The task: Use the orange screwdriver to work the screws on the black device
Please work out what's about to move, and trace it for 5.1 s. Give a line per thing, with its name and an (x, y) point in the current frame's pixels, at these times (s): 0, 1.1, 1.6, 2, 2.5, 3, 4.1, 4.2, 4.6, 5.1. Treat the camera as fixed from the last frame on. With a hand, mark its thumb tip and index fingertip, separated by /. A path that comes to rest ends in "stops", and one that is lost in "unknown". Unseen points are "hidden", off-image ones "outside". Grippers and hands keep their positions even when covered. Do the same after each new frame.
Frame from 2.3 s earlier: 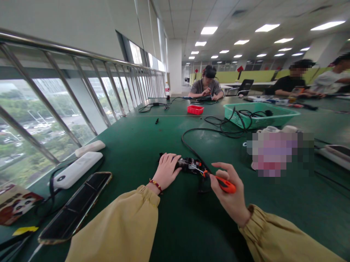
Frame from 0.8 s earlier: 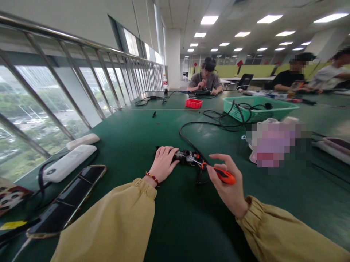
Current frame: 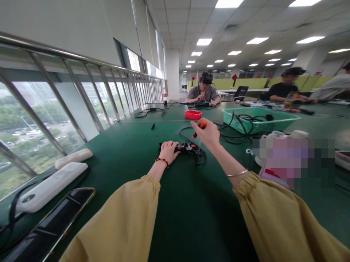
orange and black screwdriver: (197, 132) (198, 127) (198, 129) (197, 130) (197, 130) (194, 134) (237, 194) (235, 193) (233, 192) (239, 186)
black corded device with open casing: (181, 148) (181, 144) (181, 144) (181, 145) (181, 145) (180, 149) (187, 181) stops
left hand: (178, 152)/(178, 145) (179, 148)/(178, 144) (179, 148)/(178, 144) (179, 148)/(178, 144) (179, 148)/(178, 144) (179, 153)/(178, 148) (183, 187)/(186, 177) (183, 186)/(186, 175) stops
right hand: (194, 125)/(198, 128) (196, 120)/(197, 120) (197, 126)/(198, 123) (196, 128)/(197, 123) (195, 127)/(198, 125) (192, 135)/(194, 123) (223, 188)/(229, 182) (222, 188)/(230, 179) (222, 188)/(230, 172) (230, 184)/(238, 184)

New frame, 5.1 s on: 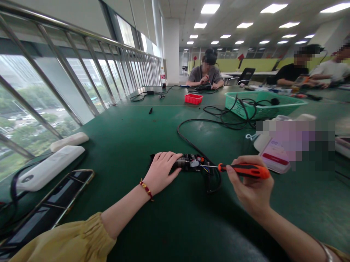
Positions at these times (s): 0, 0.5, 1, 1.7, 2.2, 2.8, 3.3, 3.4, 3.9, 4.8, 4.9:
orange and black screwdriver: (236, 169) (236, 168) (235, 167) (230, 160) (232, 169) (228, 165) (230, 173) (231, 174) (228, 161) (230, 176) (230, 175)
right hand: (227, 167)/(235, 168) (227, 165)/(235, 166) (227, 165)/(233, 167) (222, 163)/(232, 152) (222, 164)/(230, 154) (221, 169)/(232, 154) (220, 168)/(232, 153) (220, 167)/(228, 156) (220, 170)/(237, 150) (220, 171)/(234, 151) (219, 171)/(226, 158)

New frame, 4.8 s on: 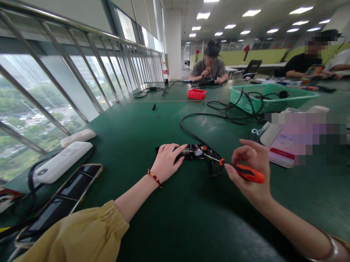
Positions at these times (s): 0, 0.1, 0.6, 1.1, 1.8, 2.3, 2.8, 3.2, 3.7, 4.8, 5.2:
orange and black screwdriver: (236, 169) (236, 168) (234, 171) (233, 157) (237, 167) (236, 158) (236, 158) (237, 165) (236, 159) (238, 165) (236, 157)
right hand: (226, 164)/(240, 144) (225, 164)/(232, 151) (221, 169)/(238, 140) (227, 163)/(241, 146) (225, 161)/(232, 150) (226, 160)/(236, 147) (226, 160)/(234, 149) (225, 160)/(232, 150) (225, 160)/(234, 149) (225, 159)/(232, 150) (226, 159)/(239, 143)

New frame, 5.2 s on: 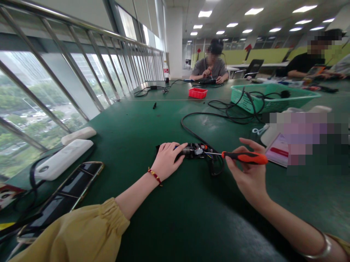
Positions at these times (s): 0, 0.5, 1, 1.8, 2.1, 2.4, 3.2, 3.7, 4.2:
orange and black screwdriver: (237, 156) (238, 159) (238, 158) (222, 176) (213, 192) (211, 192) (222, 175) (229, 161) (231, 161)
black corded device with open casing: (187, 151) (188, 151) (189, 151) (187, 152) (158, 150) (106, 140) (106, 131) (190, 148) (185, 150)
left hand: (183, 155)/(187, 144) (183, 155)/(187, 144) (184, 155)/(187, 144) (186, 156)/(181, 144) (159, 153)/(152, 151) (116, 142)/(102, 141) (108, 136)/(100, 129) (184, 149)/(183, 143) (120, 147)/(129, 141)
right hand: (226, 158)/(240, 142) (225, 155)/(234, 150) (225, 153)/(230, 148) (210, 171)/(209, 171) (205, 193)/(199, 193) (214, 191)/(198, 192) (212, 179)/(206, 171) (221, 162)/(223, 156) (223, 162)/(224, 156)

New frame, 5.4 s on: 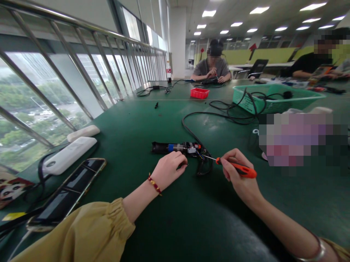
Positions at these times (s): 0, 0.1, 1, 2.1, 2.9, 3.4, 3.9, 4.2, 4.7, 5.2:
orange and black screwdriver: (231, 165) (232, 166) (230, 168) (227, 169) (220, 171) (219, 171) (222, 167) (230, 164) (230, 162) (229, 160)
left hand: (184, 166)/(185, 166) (185, 165)/(186, 166) (188, 150)/(193, 149) (187, 152)/(191, 150) (185, 161)/(187, 161) (191, 151)/(191, 150) (190, 153)/(189, 153) (184, 153)/(187, 139) (188, 159)/(181, 148) (189, 160)/(182, 148)
right hand: (221, 160)/(224, 165) (221, 160)/(224, 165) (218, 162)/(221, 165) (217, 165)/(221, 169) (210, 171)/(214, 172) (210, 171)/(212, 171) (214, 167)/(215, 168) (224, 165)/(226, 161) (224, 165)/(227, 161) (223, 164)/(226, 158)

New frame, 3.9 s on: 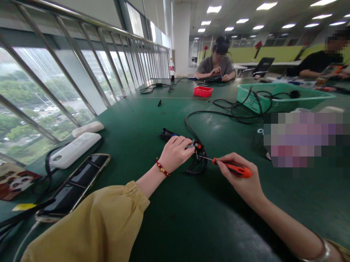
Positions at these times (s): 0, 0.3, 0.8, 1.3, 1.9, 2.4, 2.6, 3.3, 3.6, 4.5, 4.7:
orange and black screwdriver: (226, 165) (235, 163) (235, 160) (234, 158) (239, 167) (235, 171) (233, 175) (231, 177) (235, 171) (231, 172) (233, 169)
black corded device with open casing: (182, 142) (183, 142) (186, 149) (186, 148) (188, 150) (188, 150) (188, 150) (188, 150) (188, 150) (189, 147) (189, 147)
left hand: (194, 151)/(193, 151) (188, 150)/(191, 137) (191, 156)/(184, 145) (192, 157)/(185, 146) (192, 158)/(188, 146) (192, 157)/(188, 146) (192, 157)/(188, 146) (192, 157)/(188, 146) (191, 157)/(188, 146) (188, 152)/(190, 141) (188, 152)/(190, 140)
right hand: (218, 165)/(219, 166) (229, 163)/(231, 159) (229, 163)/(232, 159) (228, 162)/(231, 156) (228, 162)/(234, 157) (224, 169)/(234, 159) (222, 172)/(237, 156) (221, 172)/(236, 158) (224, 170)/(237, 157) (221, 169)/(240, 147) (223, 167)/(231, 153)

